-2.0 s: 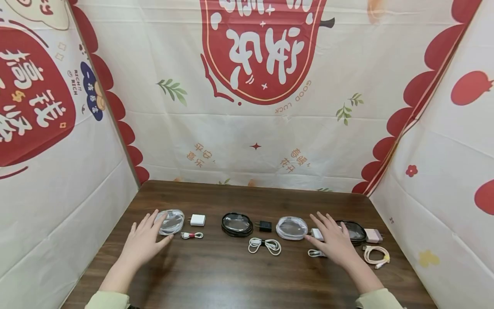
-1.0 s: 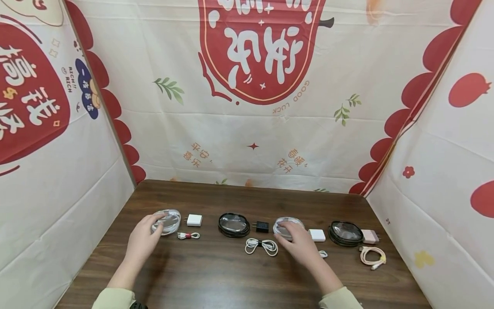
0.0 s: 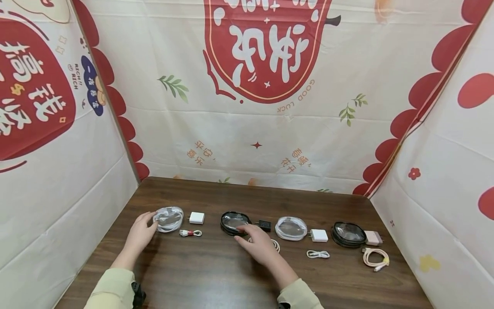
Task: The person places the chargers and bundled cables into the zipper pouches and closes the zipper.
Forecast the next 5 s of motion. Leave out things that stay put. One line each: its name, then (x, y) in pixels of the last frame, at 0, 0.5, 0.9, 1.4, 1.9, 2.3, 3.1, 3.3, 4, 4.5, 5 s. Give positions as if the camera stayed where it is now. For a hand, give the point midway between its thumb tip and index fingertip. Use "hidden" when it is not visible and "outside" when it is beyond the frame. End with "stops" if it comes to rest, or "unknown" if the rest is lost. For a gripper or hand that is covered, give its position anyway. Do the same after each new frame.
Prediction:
right hand: (243, 232) (230, 236) (225, 240) (224, 243) (220, 243) (217, 245) (211, 236) (209, 235) (205, 234) (208, 237) (206, 226)

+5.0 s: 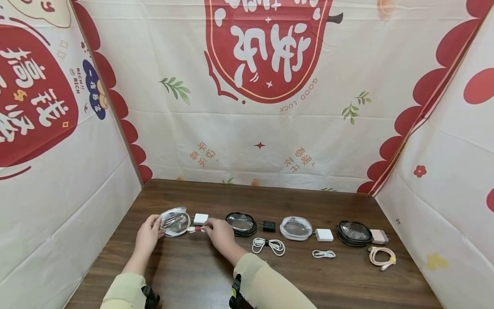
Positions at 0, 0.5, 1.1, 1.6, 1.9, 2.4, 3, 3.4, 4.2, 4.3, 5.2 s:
clear zipper pouch with white trim: (175, 222) (176, 227) (184, 234) (189, 235) (191, 235) (192, 235) (190, 233) (185, 233) (181, 234) stops
white cable with red tie: (198, 229) (194, 228) (189, 231) (191, 232) (192, 234) (192, 234) (190, 232) (185, 232) (181, 233) stops
left hand: (169, 218) (170, 223) (178, 228) (184, 229) (186, 230) (187, 229) (184, 227) (180, 227) (175, 228) stops

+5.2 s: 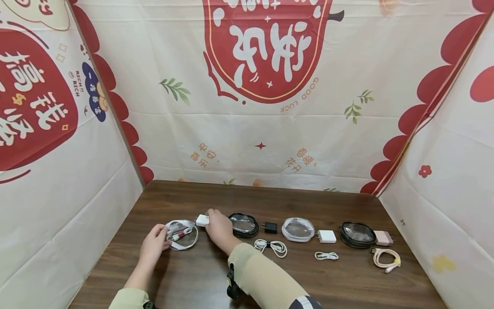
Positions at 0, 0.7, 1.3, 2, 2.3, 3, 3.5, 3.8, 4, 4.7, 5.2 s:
clear zipper pouch with white trim: (181, 234) (183, 235) (189, 235) (191, 236) (191, 236) (192, 236) (195, 236) (199, 236) stops
white cable with red tie: (181, 233) (183, 234) (188, 236) (188, 237) (188, 237) (188, 237) (193, 235) (197, 234) (197, 234) hidden hidden
white charger block: (203, 221) (207, 223) (203, 234) (198, 240) stops
left hand: (176, 229) (177, 228) (183, 229) (187, 229) (187, 230) (187, 230) (191, 228) (196, 230) (197, 233) (191, 229) (198, 229)
right hand: (215, 221) (218, 222) (214, 234) (210, 241) (209, 241) (210, 239) (217, 229) (215, 226) (213, 228) (201, 242) (202, 247)

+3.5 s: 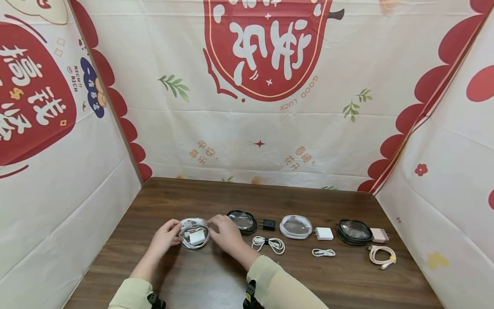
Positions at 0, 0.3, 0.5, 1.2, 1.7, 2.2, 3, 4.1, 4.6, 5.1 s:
left hand: (189, 225) (194, 227) (195, 230) (190, 226) (197, 227) (197, 229) (194, 230) (189, 235) (188, 239) (189, 240)
right hand: (215, 226) (214, 223) (211, 225) (200, 238) (201, 244) (200, 245) (197, 245) unknown

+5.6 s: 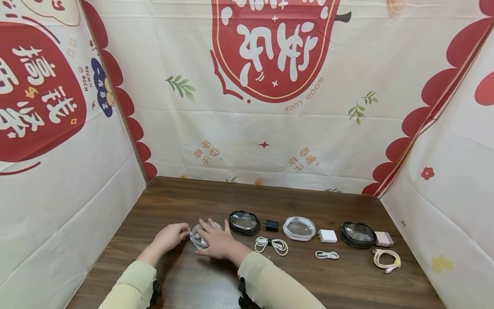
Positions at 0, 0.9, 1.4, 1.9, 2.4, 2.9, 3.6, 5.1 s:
left hand: (196, 235) (194, 239) (195, 243) (195, 238) (196, 235) (195, 241) (200, 246) (200, 241)

